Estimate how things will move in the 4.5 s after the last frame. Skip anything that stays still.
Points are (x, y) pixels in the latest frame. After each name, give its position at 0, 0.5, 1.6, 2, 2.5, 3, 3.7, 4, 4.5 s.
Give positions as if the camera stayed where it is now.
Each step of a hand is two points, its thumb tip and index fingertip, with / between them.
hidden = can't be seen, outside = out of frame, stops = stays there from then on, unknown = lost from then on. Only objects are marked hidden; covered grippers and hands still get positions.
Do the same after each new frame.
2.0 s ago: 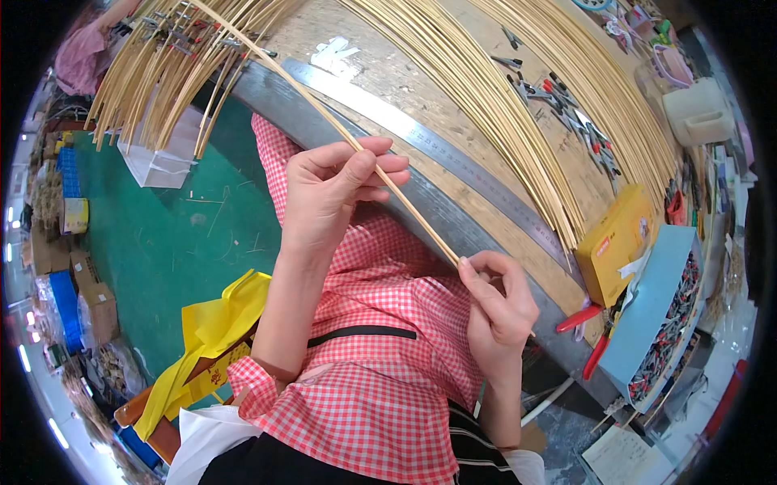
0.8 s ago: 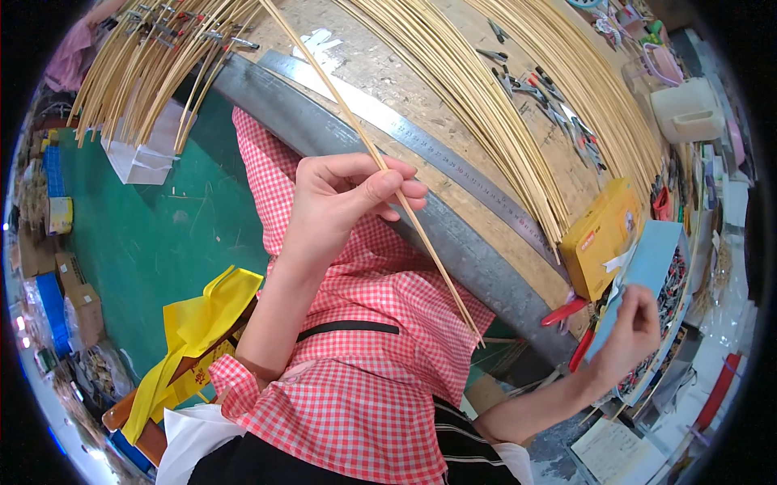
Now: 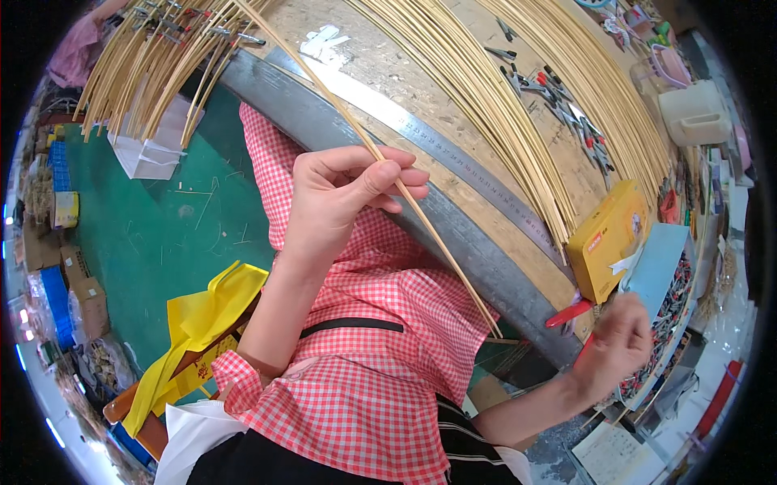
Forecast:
bundle of thin bamboo strips: (370, 148) (353, 143) (692, 268) (699, 295) (678, 248) (567, 88) (560, 72) (547, 80) (565, 104)
single thin bamboo strip: (516, 170) (353, 138) hidden hidden hidden hidden hidden hidden hidden
small metal spring clip: hidden hidden hidden hidden hidden hidden hidden (488, 193) (471, 236)
left hand: (391, 161)/(406, 157) (368, 153)/(386, 148) (561, 280)/(570, 264) (560, 273)/(564, 255) (513, 244)/(528, 230) (416, 174)/(428, 169) (423, 177)/(434, 183) (421, 180)/(434, 185) (437, 190)/(446, 196)
right hand: (619, 303)/(614, 318) (495, 291)/(505, 298) (689, 273)/(669, 225) (669, 284)/(676, 268) (602, 229)/(607, 233) (566, 128)/(556, 127) (565, 118)/(568, 115) (504, 195)/(501, 184) (489, 253)/(491, 235)

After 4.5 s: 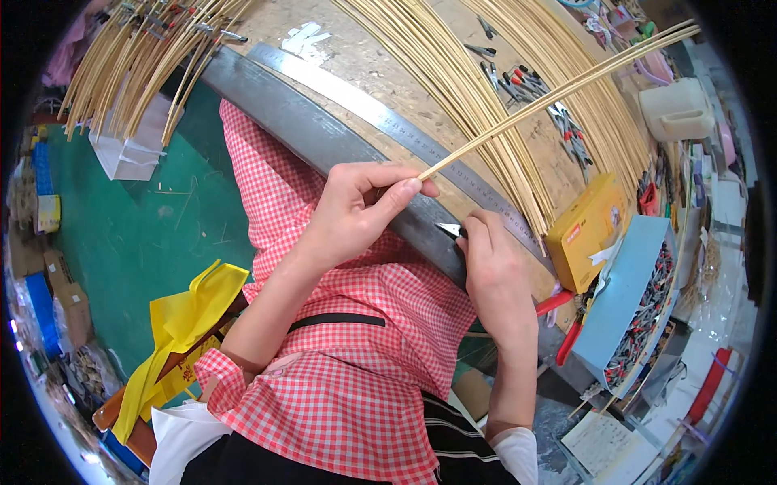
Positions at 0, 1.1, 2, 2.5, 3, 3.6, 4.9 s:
bundle of thin bamboo strips: (546, 99) (575, 174) (533, 229) (482, 227) (485, 245) (497, 189) (465, 201)
small metal spring clip: (452, 229) (480, 219) (363, 270) hidden hidden hidden (277, 236)
small metal spring clip: hidden hidden hidden hidden hidden (583, 160) (453, 217)
left hand: (418, 183)/(427, 190) (438, 222)/(444, 223) (409, 215)/(426, 182) (417, 235)/(427, 221) (430, 240)/(436, 229) (409, 201)/(412, 208) (426, 208)/(427, 202)
right hand: (469, 246)/(471, 229) (483, 229)/(479, 210) (455, 230)/(447, 221) (471, 233)/(470, 211) (500, 242)/(499, 235) (586, 167)/(591, 155) (454, 237)/(452, 215)

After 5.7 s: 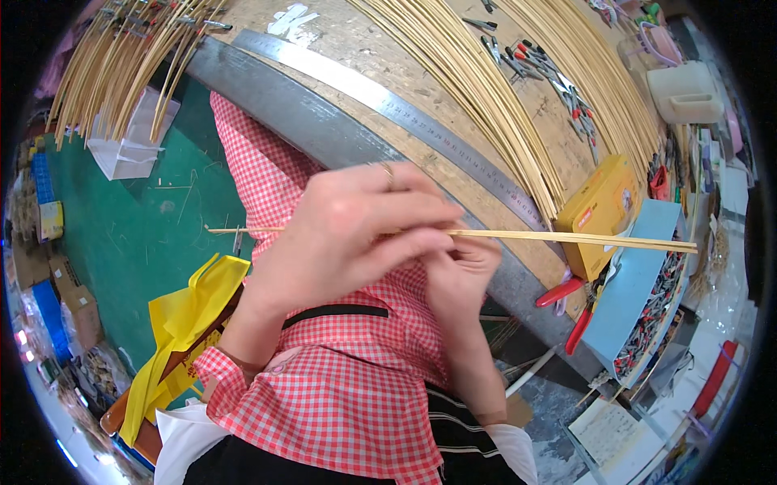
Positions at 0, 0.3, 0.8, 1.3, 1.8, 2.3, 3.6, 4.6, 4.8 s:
bundle of thin bamboo strips: (459, 233) (458, 225) (460, 231) (466, 236) (438, 172) (431, 174) (448, 228) (224, 33) outside
small metal spring clip: (237, 241) (244, 253) (247, 249) (246, 250) (225, 242) (221, 246) (230, 237) (168, 88) (105, 38)
small metal spring clip: hidden hidden hidden hidden (577, 126) (587, 145) (481, 252) hidden hidden
left hand: (434, 234)/(450, 208) (428, 230)/(431, 218) (433, 238)/(435, 226) (440, 238)/(448, 244) (402, 183)/(407, 188) (405, 183)/(409, 188) (434, 219)/(443, 208) (165, 93)/(167, 80) (89, 59)/(91, 49)
right hand: (417, 230)/(414, 219) (419, 240)/(413, 228) (536, 230)/(532, 218) (502, 230)/(504, 217) (588, 137)/(590, 126) (583, 144)/(584, 132) (534, 230)/(519, 219) (647, 244)/(643, 221) (641, 244)/(638, 220)

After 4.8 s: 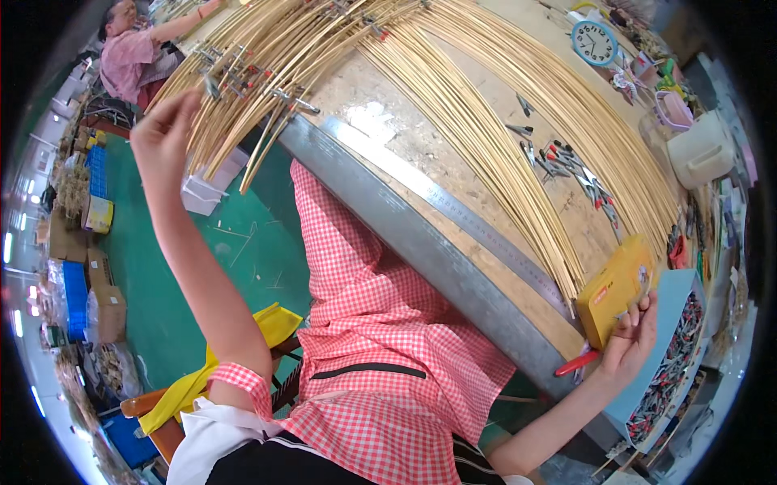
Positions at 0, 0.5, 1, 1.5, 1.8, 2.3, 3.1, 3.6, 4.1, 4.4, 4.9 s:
bundle of thin bamboo strips: hidden hidden hidden (578, 108) (589, 144) (398, 186) (397, 193) (396, 204) (405, 207) (411, 208) (420, 213)
single thin bamboo strip: hidden hidden hidden hidden hidden hidden hidden hidden hidden (506, 173) (548, 234)
left hand: (196, 98)/(197, 89) (181, 73)/(181, 63) (254, 122)/(257, 104) (299, 164)/(310, 143) (358, 184)/(372, 163) (404, 198)/(420, 190) (407, 200)/(418, 197) (396, 200)/(409, 200) (414, 214)/(423, 215) (420, 219)/(427, 217) (429, 224)/(435, 221)
right hand: (654, 313)/(652, 292) (647, 286)/(643, 271) (623, 198)/(625, 196) (649, 197)/(650, 195) (649, 251)/(648, 250) (480, 327)/(478, 320) (497, 321)/(498, 305) (504, 309)/(504, 295) (536, 245)/(536, 241) (551, 255)/(552, 256) (624, 347)/(623, 351)

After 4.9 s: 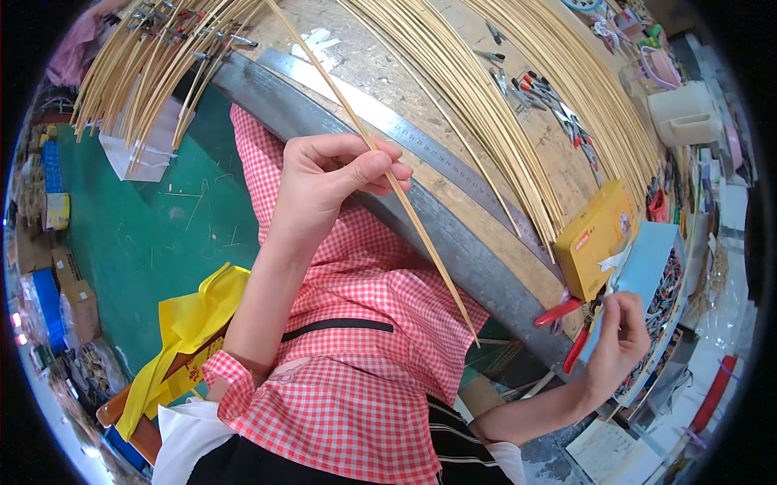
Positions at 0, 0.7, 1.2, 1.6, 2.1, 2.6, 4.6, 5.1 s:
bundle of thin bamboo strips: (370, 143) (354, 132) (359, 139) (357, 137) (352, 133) (360, 140) (615, 190) (538, 62)
single thin bamboo strip: (522, 170) (382, 142) (366, 142) (367, 143) (373, 150) (364, 144) hidden hidden
left hand: (382, 155)/(389, 152) (364, 141)/(378, 142) (365, 143)/(378, 140) (366, 143)/(378, 143) (357, 135)/(371, 134) (373, 150)/(385, 153) (471, 224)/(481, 212) (392, 160)/(398, 160)
right hand: (609, 298)/(608, 303) (499, 285)/(495, 291) (474, 295)/(475, 296) (475, 295)/(475, 295) (484, 291)/(471, 274) (475, 298)/(465, 281) (552, 191)/(550, 194) (509, 74)/(511, 69)

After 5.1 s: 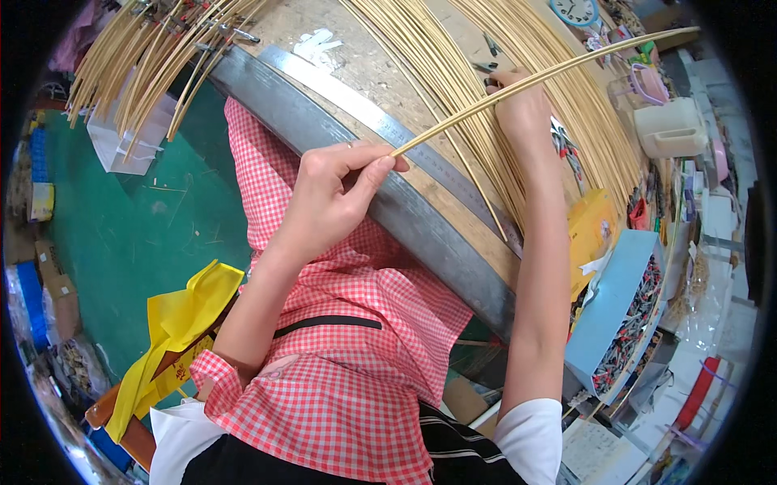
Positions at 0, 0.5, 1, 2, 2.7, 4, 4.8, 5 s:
bundle of thin bamboo strips: (534, 79) (533, 99) (572, 174) (568, 197) (536, 214) (476, 249) (480, 198) (464, 191)
small metal spring clip: (493, 82) (466, 179) (489, 221) (491, 229) hidden (280, 242) (272, 234) (265, 232)
small metal spring clip: hidden hidden hidden hidden hidden (516, 116) (516, 105) (532, 126)
left hand: (390, 163)/(395, 163) (401, 175)/(408, 178) (425, 211)/(432, 210) (429, 224)/(432, 230) (417, 238)/(437, 214) (434, 244)/(439, 238) (412, 209)/(408, 216) (411, 204)/(403, 208)
right hand: (502, 85)/(504, 80) (476, 188)/(476, 167) (488, 239)/(488, 217) (518, 234)/(529, 201) (377, 243)/(377, 232) (493, 248)/(492, 238) (527, 111)/(524, 104) (539, 118)/(538, 112)

